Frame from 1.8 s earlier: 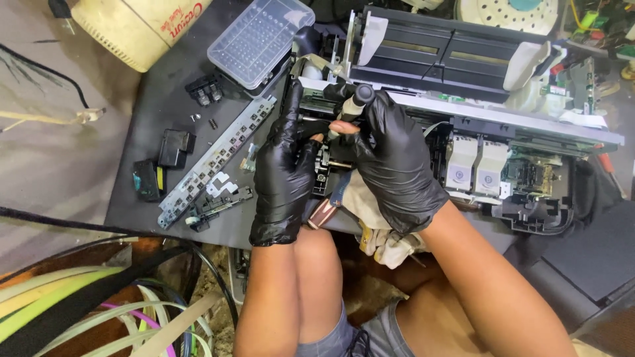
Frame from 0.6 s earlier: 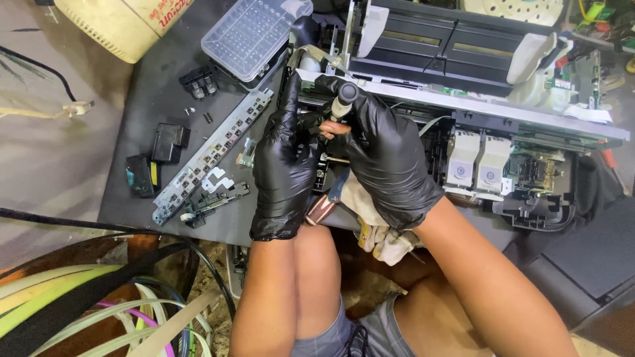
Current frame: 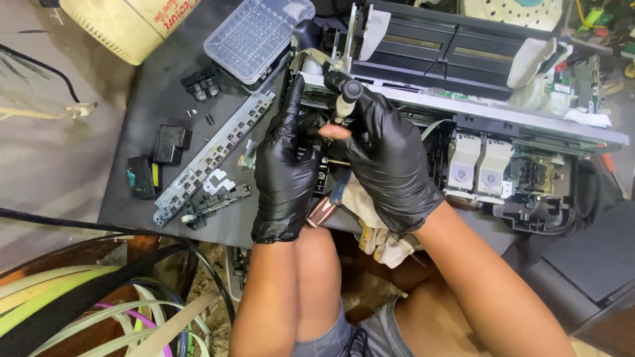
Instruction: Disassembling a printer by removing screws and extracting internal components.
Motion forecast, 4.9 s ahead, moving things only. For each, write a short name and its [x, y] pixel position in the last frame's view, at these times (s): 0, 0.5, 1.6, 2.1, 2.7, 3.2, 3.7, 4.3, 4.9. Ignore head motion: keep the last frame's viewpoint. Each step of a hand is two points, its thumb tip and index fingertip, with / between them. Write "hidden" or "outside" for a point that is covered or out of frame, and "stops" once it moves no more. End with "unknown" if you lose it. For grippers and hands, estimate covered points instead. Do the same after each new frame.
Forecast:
left hand: [327, 140]/[308, 99] [341, 132]/[319, 99] [341, 137]/[308, 92] [334, 137]/[306, 90] [333, 126]/[326, 105] [337, 131]/[318, 101] [324, 143]/[308, 83] [328, 144]/[307, 83] [323, 150]/[305, 84]
right hand: [353, 139]/[344, 86] [343, 124]/[347, 105] [332, 123]/[348, 87] [335, 126]/[336, 85] [337, 129]/[352, 82] [331, 137]/[348, 83] [344, 139]/[338, 109] [355, 140]/[343, 94] [332, 133]/[340, 104]

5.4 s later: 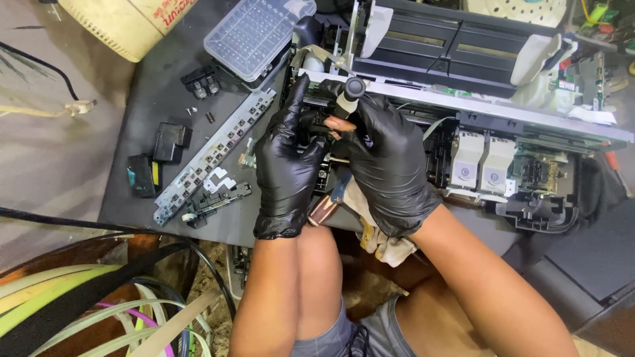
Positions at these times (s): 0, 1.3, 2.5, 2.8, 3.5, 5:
black and grey screwdriver: [343, 107] [345, 102] [349, 105] [348, 107] [353, 106] [409, 88]
left hand: [331, 142]/[304, 82] [344, 128]/[319, 94] [334, 130]/[313, 88] [341, 129]/[315, 87] [344, 128]/[318, 87] [341, 149]/[317, 91]
right hand: [344, 148]/[338, 96] [339, 109]/[350, 87] [341, 121]/[352, 77] [344, 126]/[349, 82] [342, 125]/[353, 79] [378, 97]/[401, 111]

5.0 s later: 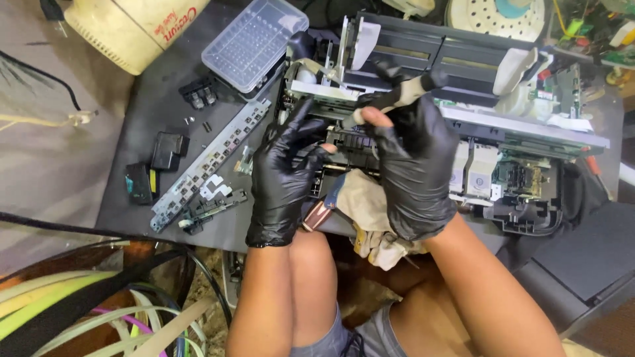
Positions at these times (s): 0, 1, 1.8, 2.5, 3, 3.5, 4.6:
black and grey screwdriver: [391, 99] [379, 102] [356, 113] [345, 122] [342, 124] [350, 116] [357, 123]
left hand: [331, 156]/[307, 102] [330, 156]/[324, 120] [297, 131]/[292, 107] [295, 150]/[296, 114] [298, 146]/[298, 113] [297, 137]/[280, 107] [297, 147]/[304, 118]
right hand: [363, 107]/[384, 120] [366, 128]/[367, 105] [368, 148]/[354, 104] [370, 156]/[348, 98] [365, 161]/[346, 100] [371, 152]/[356, 89] [377, 161]/[362, 96]

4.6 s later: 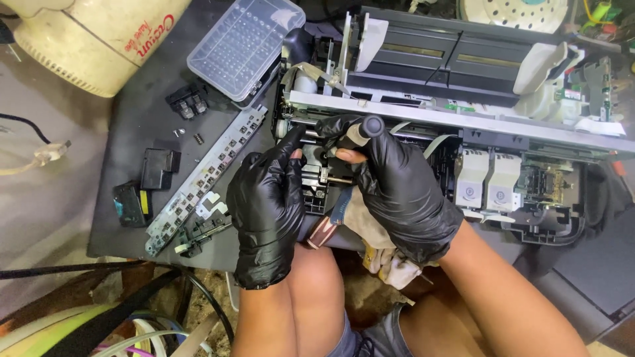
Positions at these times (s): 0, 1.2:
left hand: [288, 165]/[293, 134] [302, 159]/[309, 129]

